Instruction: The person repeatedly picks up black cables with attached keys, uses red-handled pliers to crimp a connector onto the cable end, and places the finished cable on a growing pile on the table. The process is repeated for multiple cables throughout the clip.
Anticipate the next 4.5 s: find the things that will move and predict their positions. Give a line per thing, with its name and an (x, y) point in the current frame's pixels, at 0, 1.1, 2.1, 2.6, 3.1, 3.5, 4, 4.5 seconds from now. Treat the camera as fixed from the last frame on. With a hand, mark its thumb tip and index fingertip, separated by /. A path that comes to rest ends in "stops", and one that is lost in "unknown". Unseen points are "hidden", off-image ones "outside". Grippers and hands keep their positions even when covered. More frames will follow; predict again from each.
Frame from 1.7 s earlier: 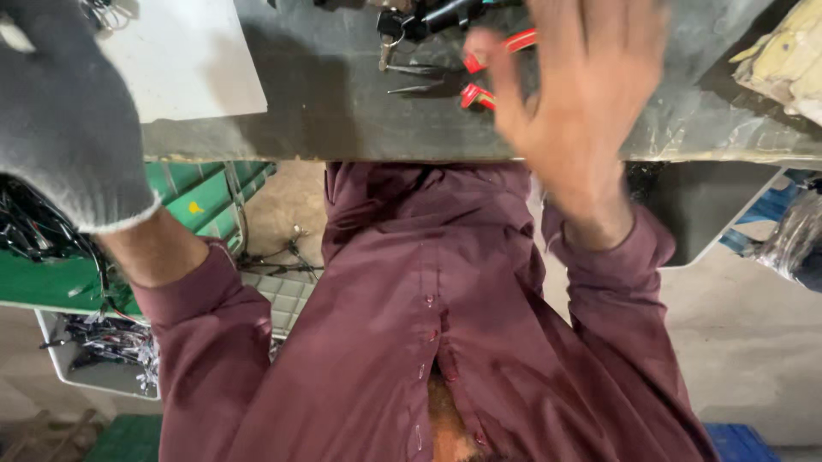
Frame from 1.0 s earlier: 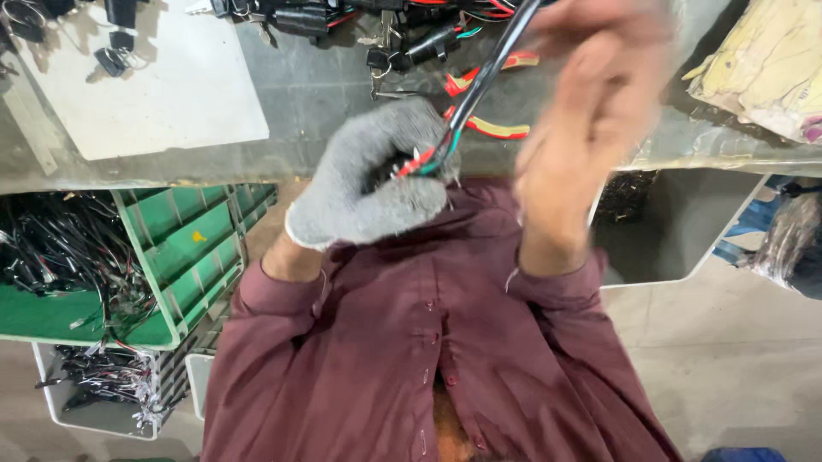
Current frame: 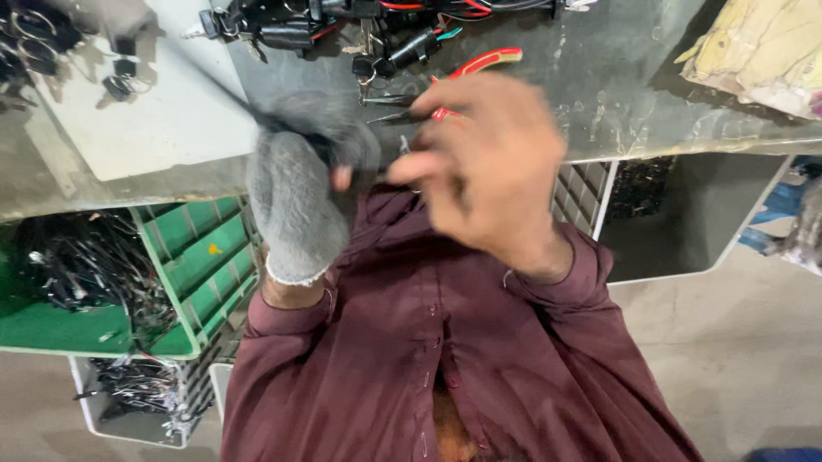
red-handled needle-nose pliers: (430, 101) (430, 101) (503, 110) (453, 138) (462, 126) (466, 140) (460, 162) (470, 161)
black key switch with cable: (347, 151) (353, 153) (344, 138) (356, 142) (385, 140) (386, 145) (390, 162) (402, 161)
left hand: (367, 165)/(374, 144) (368, 149)/(362, 117) (348, 149)/(374, 124) (376, 162)/(377, 111) (376, 177)/(414, 167) (367, 174)/(416, 172) (346, 135)/(445, 188) (368, 160)/(441, 176)
right hand: (402, 219)/(427, 180) (422, 168)/(422, 125) (471, 122)/(494, 88) (457, 117)/(480, 95) (466, 110)/(518, 97) (463, 124)/(523, 117) (470, 105)/(507, 128) (479, 109)/(516, 126)

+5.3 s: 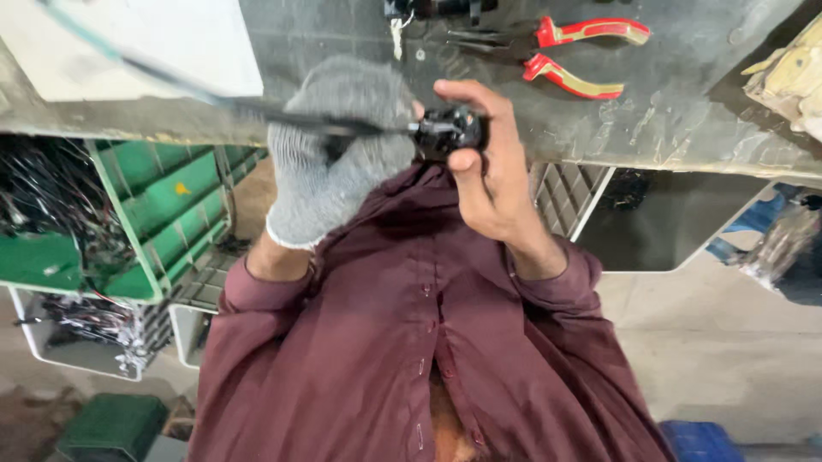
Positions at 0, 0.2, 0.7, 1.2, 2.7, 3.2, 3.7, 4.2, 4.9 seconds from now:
red-handled needle-nose pliers: (532, 47) (532, 47) (532, 47) (532, 47) (532, 47) (532, 47) (538, 70) (528, 145) (481, 135)
black key switch with cable: (392, 128) (392, 147) (400, 146) (399, 129) (405, 203) (445, 89) (456, 126) (459, 154) (441, 134)
left hand: (421, 142)/(405, 107) (429, 153)/(413, 125) (436, 153)/(409, 126) (421, 137)/(390, 83) (426, 229)/(439, 197) (429, 130)/(435, 67) (418, 144)/(440, 123) (425, 151)/(443, 102) (439, 186)/(413, 84)
right hand: (457, 154)/(463, 103) (451, 144)/(453, 102) (457, 142)/(454, 108) (433, 146)/(446, 106) (445, 212)/(414, 191) (462, 124)/(471, 90) (522, 98)/(571, 63) (460, 150)/(487, 124) (439, 141)/(469, 109)

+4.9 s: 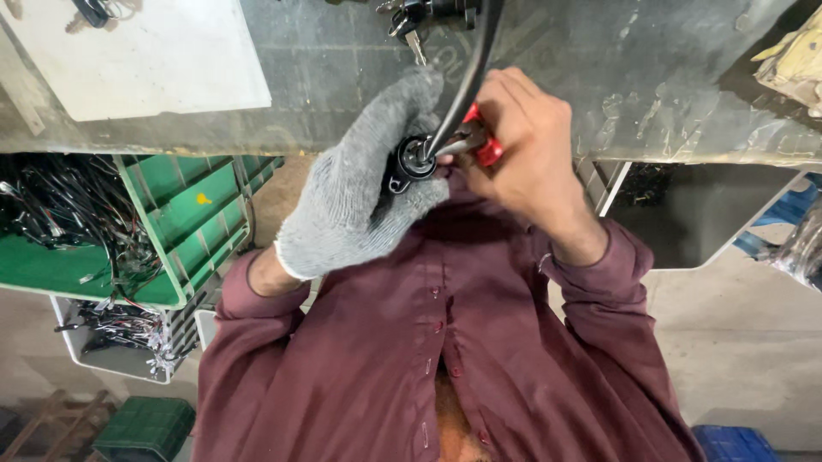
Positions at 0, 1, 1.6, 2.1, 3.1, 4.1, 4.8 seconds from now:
red-handled needle-nose pliers: (482, 135) (471, 145) (478, 85) stops
black key switch with cable: hidden hidden hidden (449, 51) (402, 126) (421, 99) (424, 137)
left hand: (439, 188)/(408, 88) (435, 203)/(421, 127) (146, 41)/(145, 21) outside/(394, 16) (390, 132)/(411, 109) (412, 132)/(428, 105) (459, 147)/(436, 105)
right hand: (442, 143)/(470, 110) (428, 128)/(470, 116) (483, 79)/(533, 14) outside (423, 156)/(438, 147) (437, 132)/(434, 71) (463, 138)/(464, 99)

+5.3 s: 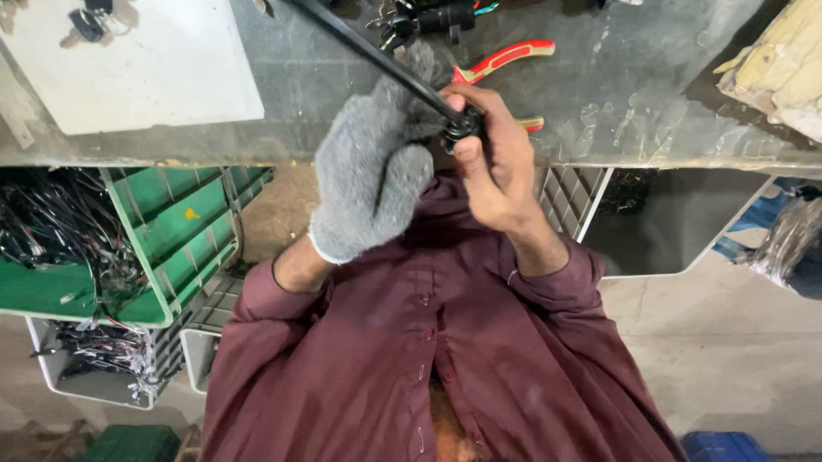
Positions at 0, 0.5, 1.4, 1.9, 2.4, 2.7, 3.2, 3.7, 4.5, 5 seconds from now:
red-handled needle-nose pliers: (462, 85) (462, 85) (462, 85) (525, 134) (466, 136) (469, 135) (461, 138) (457, 149) (456, 150) (477, 78)
black key switch with cable: (439, 107) (438, 120) (381, 75) (451, 154) (438, 152) (436, 157) (435, 144) (433, 132) (432, 126) hidden
left hand: (434, 154)/(431, 95) (452, 170)/(459, 119) (397, 120)/(407, 64) (431, 169)/(446, 113) (398, 164)/(408, 120) (417, 183)/(426, 107) (431, 178)/(418, 114) (405, 162)/(404, 112) (432, 173)/(418, 99) unknown
right hand: (459, 142)/(450, 101) (456, 148)/(435, 123) (406, 191)/(471, 73) (486, 143)/(479, 113) (431, 132)/(459, 112) (415, 131)/(466, 119) (420, 126)/(452, 113) (441, 160)/(462, 129) (439, 159)/(458, 128) unknown

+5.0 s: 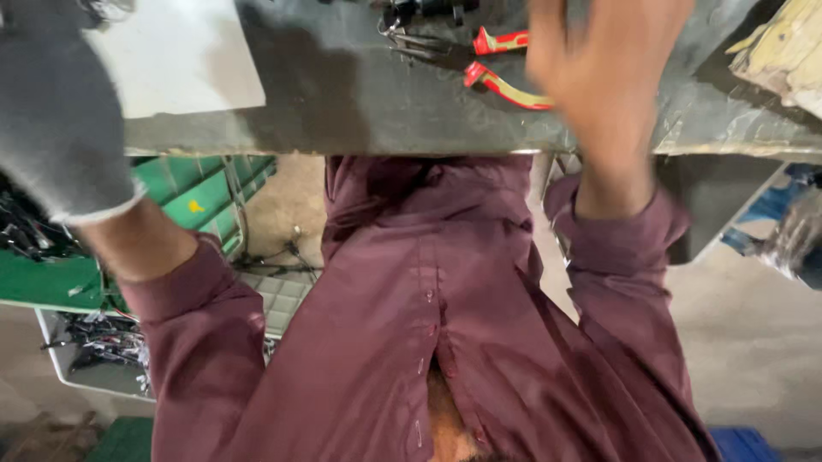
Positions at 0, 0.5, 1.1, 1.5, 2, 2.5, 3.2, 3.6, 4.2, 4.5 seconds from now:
black key switch with cable: hidden (390, 33) (390, 206) (400, 134) (599, 276) (495, 71) (426, 109) (428, 103) (419, 108) (423, 162)

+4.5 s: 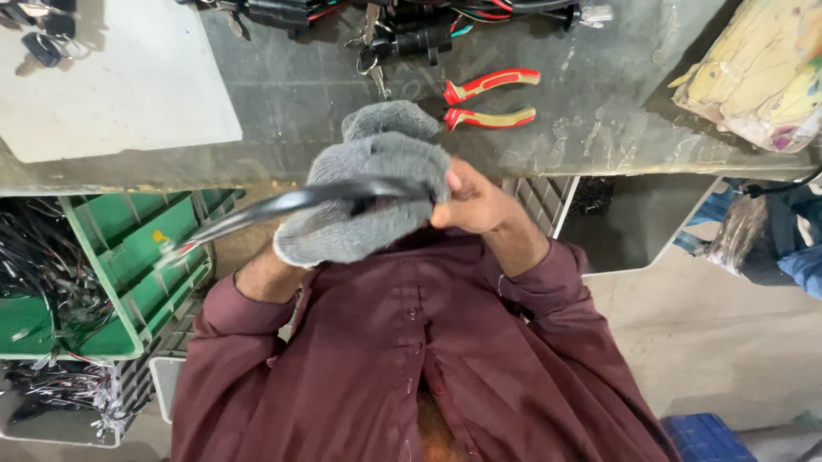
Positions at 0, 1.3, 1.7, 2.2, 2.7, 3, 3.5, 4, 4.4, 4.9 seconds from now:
red-handled needle-nose pliers: (448, 107) (453, 147) (442, 149) (451, 154) (446, 163) (440, 146) (429, 113) stops
black key switch with cable: (398, 190) (415, 153) (398, 157) (407, 144) (420, 169) (431, 197) hidden hidden hidden hidden
black key switch with cable: hidden hidden hidden hidden hidden hidden hidden (431, 12) (445, 149) (420, 248)
left hand: (415, 217)/(430, 185) (389, 195)/(384, 120) (414, 190)/(377, 123) (396, 178)/(380, 118) (418, 217)/(414, 134) (412, 237)/(414, 164) (86, 47)/outside (381, 70)/outside (455, 212)/(459, 209) (452, 179)/(454, 148)
right hand: (435, 221)/(395, 155) (402, 138)/(454, 124) (419, 153)/(439, 128) (443, 152)/(458, 136) (405, 150)/(443, 141) (401, 171)/(432, 143) unknown

